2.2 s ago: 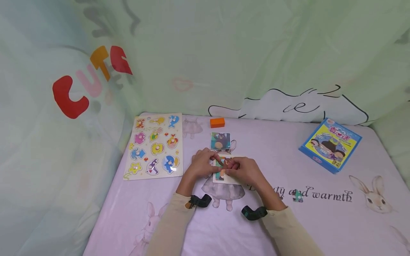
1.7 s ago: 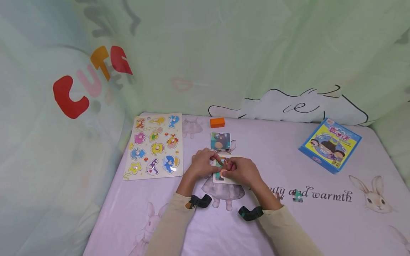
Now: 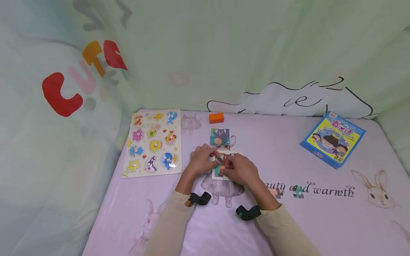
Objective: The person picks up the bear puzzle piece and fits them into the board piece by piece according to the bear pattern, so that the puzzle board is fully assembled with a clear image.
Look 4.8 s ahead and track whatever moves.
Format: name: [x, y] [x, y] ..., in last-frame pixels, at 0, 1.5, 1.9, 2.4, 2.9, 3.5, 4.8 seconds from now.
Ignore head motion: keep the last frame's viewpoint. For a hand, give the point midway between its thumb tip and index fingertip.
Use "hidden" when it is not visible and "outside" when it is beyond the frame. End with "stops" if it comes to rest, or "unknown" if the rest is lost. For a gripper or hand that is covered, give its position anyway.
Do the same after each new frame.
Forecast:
brown and orange jigsaw piece: [276, 193] [276, 193] [274, 194] [274, 178] [272, 175] [247, 170] [230, 174]
right hand: [234, 170] [269, 176] [278, 185] [279, 178] [278, 177] [258, 168] [243, 172]

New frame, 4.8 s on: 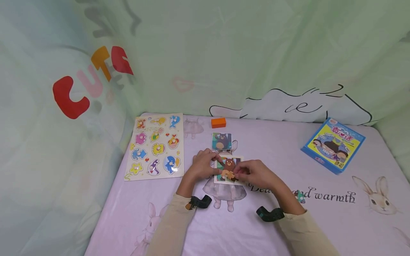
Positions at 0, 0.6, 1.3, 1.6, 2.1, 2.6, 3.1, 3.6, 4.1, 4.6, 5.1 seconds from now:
right hand: [245, 176] [243, 178] [243, 180] [241, 177] [241, 174] [244, 170] [244, 173] [243, 174] [244, 175] [283, 178] [304, 189]

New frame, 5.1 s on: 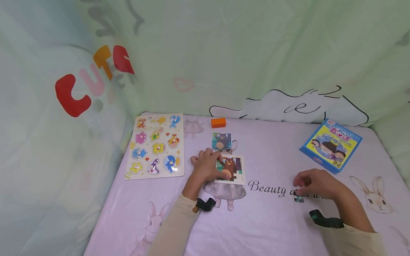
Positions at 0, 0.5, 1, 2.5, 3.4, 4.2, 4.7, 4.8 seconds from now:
teal and dark jigsaw piece: [299, 196] [297, 184] [294, 183] [239, 177] stops
right hand: [302, 188] [303, 184] [299, 184] [247, 171] stops

